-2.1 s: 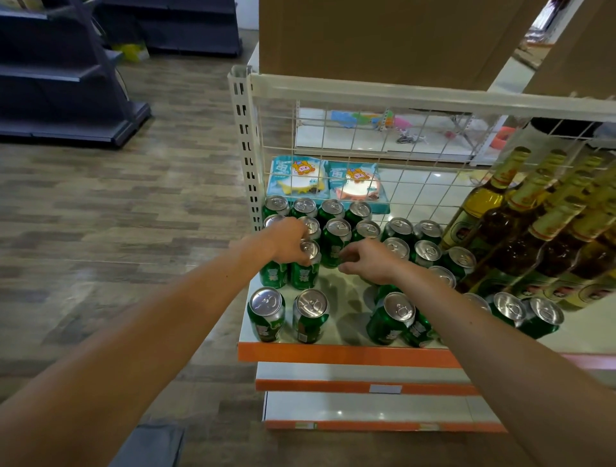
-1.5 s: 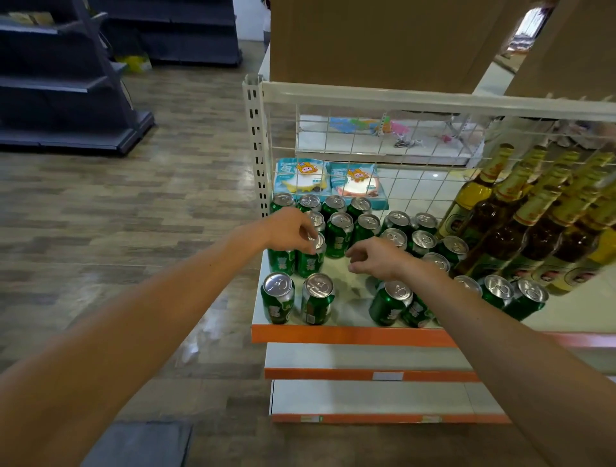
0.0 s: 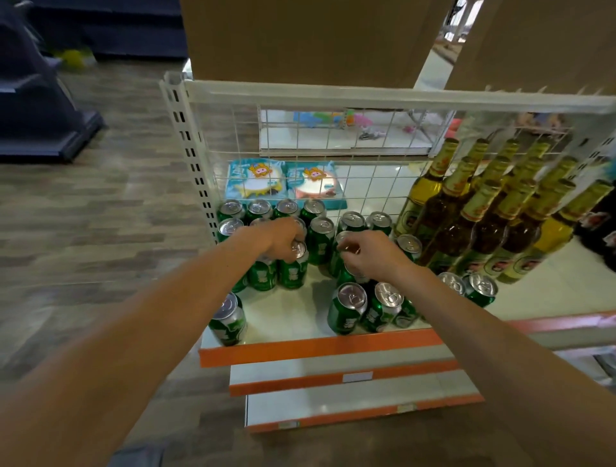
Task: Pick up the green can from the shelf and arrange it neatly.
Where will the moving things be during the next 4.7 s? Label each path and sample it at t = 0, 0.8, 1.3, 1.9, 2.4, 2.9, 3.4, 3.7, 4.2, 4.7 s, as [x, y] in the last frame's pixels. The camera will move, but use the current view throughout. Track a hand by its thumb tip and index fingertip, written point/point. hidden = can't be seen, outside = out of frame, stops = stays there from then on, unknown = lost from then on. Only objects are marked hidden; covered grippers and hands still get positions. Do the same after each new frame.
green can: [227, 321] [227, 321] [227, 321] [225, 319] [305, 236] [331, 229] [327, 236] [321, 254] [320, 263] [322, 264]
left hand: [288, 256]/[292, 250] [298, 253]/[307, 239] [247, 287]/[251, 269] [229, 321]/[223, 291] [311, 232]/[312, 213] [350, 217]/[329, 207] [313, 222]/[306, 215] [295, 255]/[294, 242] [293, 261]/[298, 238] [264, 225]/[262, 213]
right hand: [343, 252]/[338, 246] [348, 270]/[353, 253] [298, 254]/[303, 245] [278, 286]/[280, 280] [315, 244]/[302, 214] [326, 231]/[335, 199] [324, 239]/[330, 210] [321, 264]/[327, 231] [321, 268]/[330, 238] [315, 227]/[327, 217]

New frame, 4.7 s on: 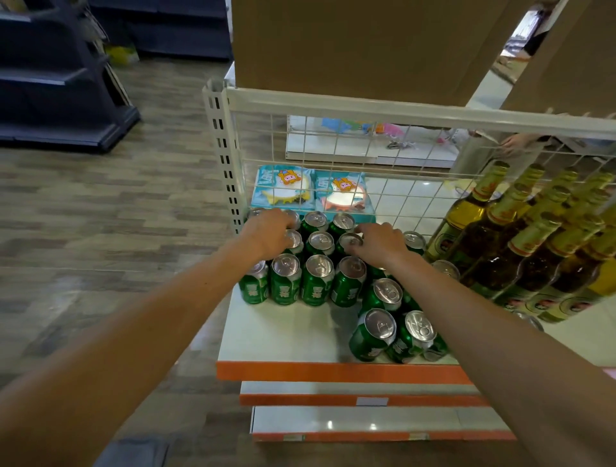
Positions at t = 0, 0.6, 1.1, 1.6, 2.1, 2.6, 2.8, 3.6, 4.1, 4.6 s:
left hand: [292, 238]/[291, 225] [266, 249]/[252, 236] [263, 247]/[251, 239] [265, 241]/[254, 235] [266, 244]/[249, 236] [266, 242]/[254, 233] [276, 246]/[270, 231] [300, 247]/[294, 228] [381, 270]/[383, 247] [387, 271]/[391, 243]
right hand: [345, 244]/[358, 234] [339, 251]/[352, 230] [336, 247]/[351, 243] [337, 249]/[351, 228] [338, 247]/[353, 236] [343, 249]/[352, 236] [333, 249]/[340, 235] [324, 254]/[322, 227] [421, 275]/[426, 248] [419, 274]/[427, 251]

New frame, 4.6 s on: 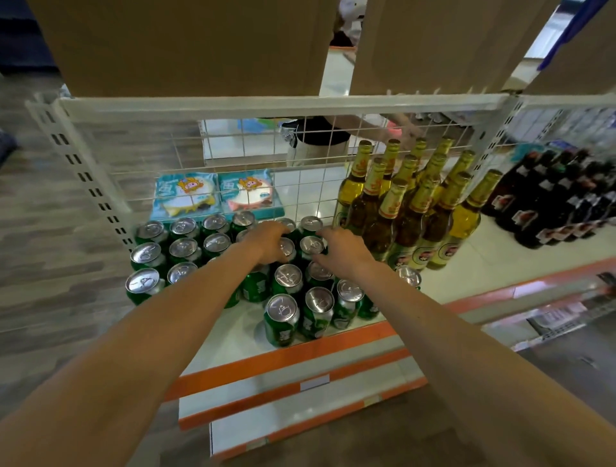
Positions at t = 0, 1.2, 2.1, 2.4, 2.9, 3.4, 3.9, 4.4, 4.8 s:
green can: [283, 258] [95, 208] [113, 216] [120, 199] stops
green can: [284, 231] [284, 231] [284, 231] [284, 231] [281, 236] [254, 201] [185, 200] [178, 201] [171, 203]
left hand: [287, 258]/[288, 231] [132, 193]/[142, 181] [136, 187]/[143, 183] [253, 217]/[257, 203] [246, 225]/[246, 213] [243, 206]/[241, 175] [200, 203]/[191, 173] [190, 206]/[182, 173] [174, 213]/[167, 179]
right hand: [311, 254]/[318, 232] [204, 240]/[215, 215] [245, 230]/[251, 211] [295, 223]/[298, 205] [280, 229]/[279, 215] [254, 188]/[255, 164] [172, 180]/[192, 159] [218, 187]/[233, 176] [251, 205]/[263, 198]

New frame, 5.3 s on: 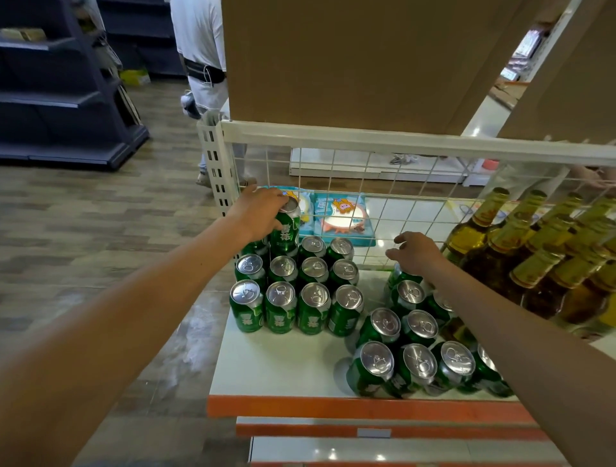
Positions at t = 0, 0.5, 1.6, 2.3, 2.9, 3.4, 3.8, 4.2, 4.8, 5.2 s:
green can: [401, 275] [408, 274] [344, 229] [319, 225] [318, 227] [319, 228] [319, 226] [315, 216] stops
green can: [405, 299] [405, 299] [405, 299] [405, 299] [405, 299] [405, 299] [405, 299] [404, 300] [389, 247] [372, 237]
left hand: [282, 227]/[285, 200] [350, 248]/[354, 231] [350, 234]/[343, 196] [323, 229]/[311, 202] [323, 224]/[317, 199] [323, 230]/[320, 206] [324, 226]/[324, 204] [364, 254]/[370, 236] [396, 252]/[389, 216] [374, 244]/[380, 200]
right hand: [384, 251]/[395, 241] [399, 271]/[418, 271] [333, 207]/[356, 218] [376, 235]/[383, 239] [382, 247]/[392, 244] [391, 261]/[401, 258] [391, 268]/[401, 262] [404, 296]/[414, 297] [380, 221]/[408, 222] [373, 215]/[383, 208]

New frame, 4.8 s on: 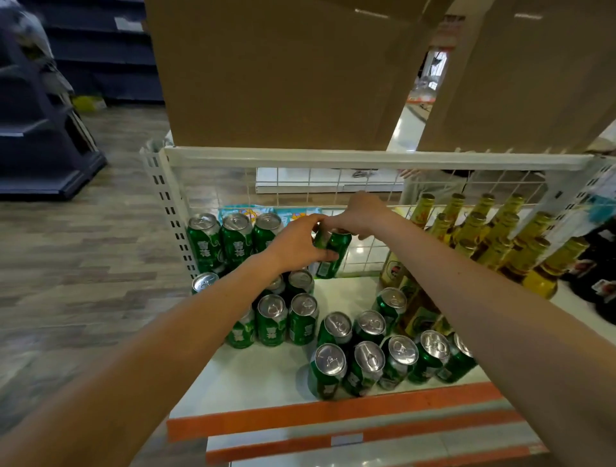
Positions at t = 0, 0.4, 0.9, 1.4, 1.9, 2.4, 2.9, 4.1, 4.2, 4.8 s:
green can: [332, 252] [317, 244] [303, 230] [299, 241] [298, 239] hidden hidden [292, 239] stops
green can: [390, 307] [390, 307] [390, 307] [390, 307] [390, 307] [388, 307] [337, 255] [192, 264] stops
left hand: [337, 255]/[330, 224] [318, 251]/[321, 209] [319, 235]/[313, 200] [311, 239]/[299, 215] [312, 228]/[300, 227] [323, 226]/[321, 213] [329, 267]/[328, 228] [207, 268]/[193, 246] stops
right hand: [320, 229]/[345, 228] [313, 224]/[323, 217] [339, 224]/[339, 208] [355, 255]/[357, 242] [364, 274]/[367, 259] [390, 302]/[388, 284] [342, 244]/[336, 220] [239, 264]/[255, 256] [237, 266]/[251, 254] [269, 271]/[282, 258]

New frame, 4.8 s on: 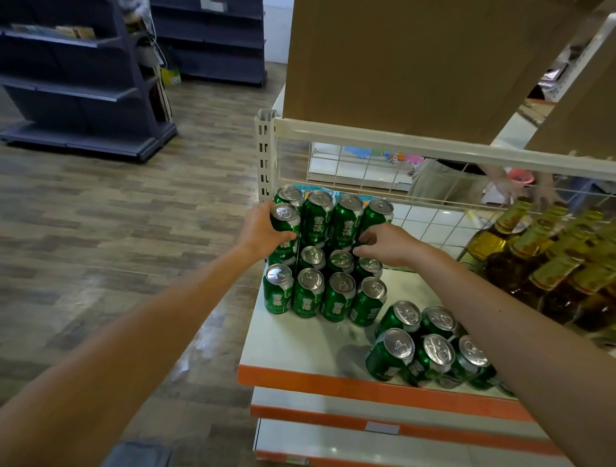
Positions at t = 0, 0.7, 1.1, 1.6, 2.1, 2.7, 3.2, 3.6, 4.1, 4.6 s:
green can: [398, 320] [399, 319] [409, 308] [363, 238] [322, 234] [321, 238] [332, 241] [345, 244] stops
green can: [434, 324] [434, 324] [434, 324] [434, 324] [434, 324] [434, 324] [434, 324] [433, 320] [390, 257] [351, 239]
left hand: [297, 237]/[284, 216] [360, 243]/[357, 218] [390, 300]/[389, 272] [376, 239]/[371, 201] [335, 236]/[315, 210] [331, 236]/[313, 223] [371, 231]/[365, 209] [403, 289]/[404, 268] [403, 260]/[400, 225] [365, 242]/[352, 220]
right hand: [352, 249]/[362, 240] [411, 328]/[408, 301] [409, 302]/[421, 291] [367, 224]/[371, 200] [369, 238]/[374, 222] [376, 261]/[381, 251] [422, 317]/[429, 298] [439, 323]/[451, 314] [389, 237]/[407, 233] [378, 230]/[390, 230]

